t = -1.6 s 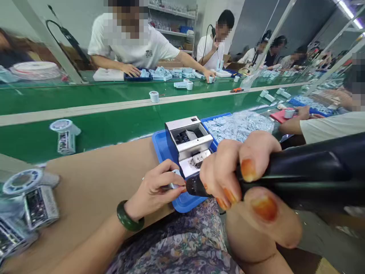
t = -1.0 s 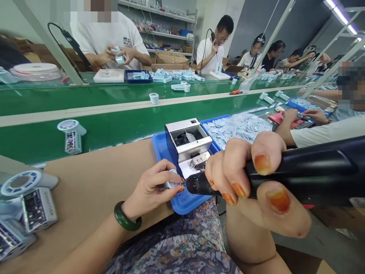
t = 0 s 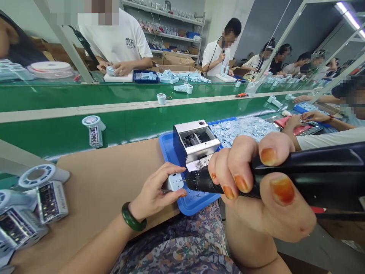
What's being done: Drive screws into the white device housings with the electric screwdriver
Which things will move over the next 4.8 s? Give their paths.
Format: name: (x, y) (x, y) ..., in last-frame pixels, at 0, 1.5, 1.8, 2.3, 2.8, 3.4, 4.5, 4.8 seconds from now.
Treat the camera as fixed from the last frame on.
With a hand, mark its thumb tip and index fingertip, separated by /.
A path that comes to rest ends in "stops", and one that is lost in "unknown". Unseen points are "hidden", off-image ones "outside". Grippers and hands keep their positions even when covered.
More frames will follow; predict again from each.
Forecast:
black electric screwdriver: (291, 172) hidden (293, 153) (263, 155) (318, 156) (309, 159) (255, 145) (317, 158)
white device housing: (173, 182) (163, 170) (173, 171) (178, 169) (184, 182) (180, 185) (194, 178) (181, 182)
left hand: (186, 191)/(185, 172) (179, 177)/(178, 161) (176, 174)/(174, 162) (176, 170)/(176, 162) (191, 182)/(188, 173) (187, 184)/(194, 176) (186, 183)/(189, 174) (184, 186)/(183, 171)

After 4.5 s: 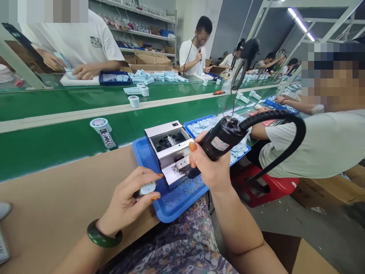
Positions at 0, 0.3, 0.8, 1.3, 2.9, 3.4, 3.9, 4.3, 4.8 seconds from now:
black electric screwdriver: (216, 143) (251, 152) (217, 153) (206, 152) (211, 134) (211, 134) (211, 134) (211, 134) (234, 150)
white device housing: (146, 188) (135, 194) (122, 201) (113, 201) hidden (91, 128) stops
white device housing: (103, 132) (103, 132) (103, 132) (103, 132) hidden (124, 205) (108, 212) (133, 197) (138, 194)
small pale blue end cap: hidden hidden hidden hidden hidden (168, 205) (133, 191) (135, 186) (139, 188)
left hand: (155, 190)/(158, 180) (154, 195)/(154, 178) (157, 201)/(156, 183) (152, 202)/(155, 185) unknown
right hand: (190, 144)/(198, 148) (219, 138)/(227, 148) (159, 150)/(188, 152) (123, 154)/(148, 158) (209, 145)/(211, 139) (180, 201)/(168, 211) (155, 188)/(133, 198) (208, 144)/(220, 130) (218, 153)/(221, 144)

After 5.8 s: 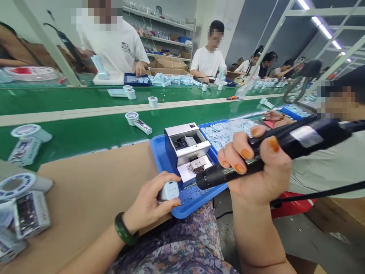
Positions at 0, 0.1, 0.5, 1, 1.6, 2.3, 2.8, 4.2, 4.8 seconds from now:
black electric screwdriver: (274, 150) (270, 153) (257, 156) hidden (277, 149) (239, 144) hidden hidden (230, 159)
white device housing: (169, 191) (167, 191) (166, 191) (162, 187) (163, 186) (169, 183) (166, 196) (162, 192) (128, 113)
small pale blue end cap: (171, 190) (171, 189) (171, 190) (169, 189) (162, 184) (161, 184) (172, 193) (172, 189) hidden
left hand: (178, 197)/(177, 182) (181, 197)/(179, 182) (179, 198)/(179, 182) (176, 200)/(177, 182) (172, 191)/(172, 178) (167, 188)/(168, 177) (181, 202)/(180, 185) (177, 208)/(180, 183) (139, 125)/(139, 128)
right hand: (260, 133)/(256, 139) (267, 137)/(263, 142) (238, 151)/(247, 149) (175, 144)/(207, 145) (251, 140)/(252, 140) (216, 141)/(222, 143) (230, 149)/(243, 155) (209, 152)/(219, 148) (243, 149)/(217, 142)

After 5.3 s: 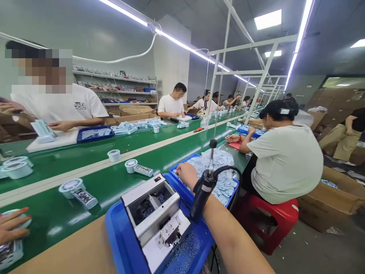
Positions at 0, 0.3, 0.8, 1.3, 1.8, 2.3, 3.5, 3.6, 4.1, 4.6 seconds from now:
black electric screwdriver: (202, 193) (202, 193) (202, 193) (202, 193) (202, 193) (208, 187) (189, 213) (190, 209) (193, 270) hidden
right hand: (176, 162)/(178, 159) (204, 178)/(202, 175) outside outside outside/(168, 273) (196, 192)/(198, 179) (168, 213)/(178, 211) (161, 216)/(173, 212) (179, 228)/(188, 225) (143, 270)/(170, 247)

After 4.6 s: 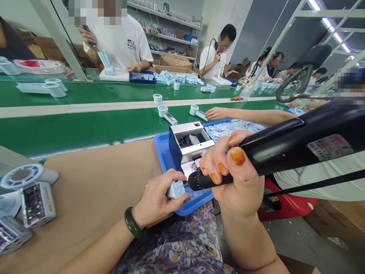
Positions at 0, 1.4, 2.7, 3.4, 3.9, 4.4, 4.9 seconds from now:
black electric screwdriver: (279, 148) (270, 145) (295, 149) (295, 162) (272, 143) (248, 144) (247, 142)
white device housing: (175, 190) (174, 182) (177, 191) (178, 185) (179, 183) (173, 183) (171, 182)
small pale blue end cap: (177, 188) (176, 180) (180, 190) (182, 183) (180, 182) (174, 182) (172, 180)
left hand: (186, 190)/(185, 181) (177, 184)/(180, 172) (188, 198)/(187, 181) (185, 190)/(192, 190) (185, 188)/(190, 177) (179, 188)/(183, 173) (174, 186)/(176, 171)
right hand: (224, 144)/(233, 148) (287, 149)/(242, 122) (268, 136)/(264, 139) (262, 150)/(261, 150) (239, 136)/(240, 137) (219, 141)/(223, 141) (214, 141)/(218, 142)

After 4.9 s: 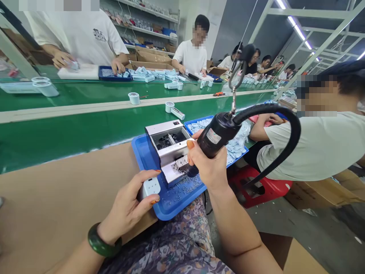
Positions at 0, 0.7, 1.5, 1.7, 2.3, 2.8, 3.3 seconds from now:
black electric screwdriver: (212, 141) (233, 147) (222, 143) (205, 119) (232, 135) (225, 150) (219, 150)
white device housing: (150, 189) (145, 197) (142, 197) (141, 197) (103, 172) (114, 118) (97, 114)
small pale blue end cap: (151, 186) (159, 192) (157, 194) (156, 196) (133, 179) (118, 127) (105, 127)
left hand: (153, 192)/(155, 175) (166, 198)/(166, 181) (164, 199)/(163, 182) (166, 208)/(164, 188) (140, 185)/(145, 165) (117, 130)/(121, 126) (111, 131)/(108, 123)
right hand: (188, 141)/(194, 141) (185, 136)/(205, 139) unknown

